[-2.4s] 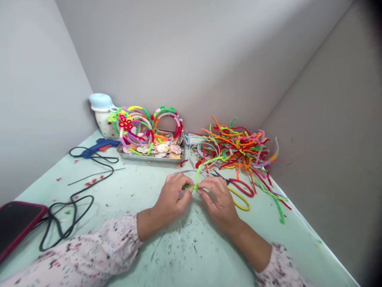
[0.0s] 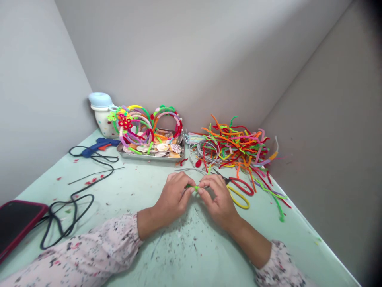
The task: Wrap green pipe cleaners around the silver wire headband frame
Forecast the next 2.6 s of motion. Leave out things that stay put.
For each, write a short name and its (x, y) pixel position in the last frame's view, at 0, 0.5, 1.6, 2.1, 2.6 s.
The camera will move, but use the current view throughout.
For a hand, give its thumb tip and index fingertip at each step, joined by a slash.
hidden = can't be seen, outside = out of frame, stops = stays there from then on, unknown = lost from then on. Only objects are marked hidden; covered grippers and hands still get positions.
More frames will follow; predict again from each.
light green pipe cleaner: (199, 187) (198, 190) (202, 179) (195, 181) (193, 184)
left hand: (194, 188)/(196, 190) (195, 189)/(196, 191) (192, 186)/(196, 186) (192, 185)/(193, 186) (187, 180)/(189, 181)

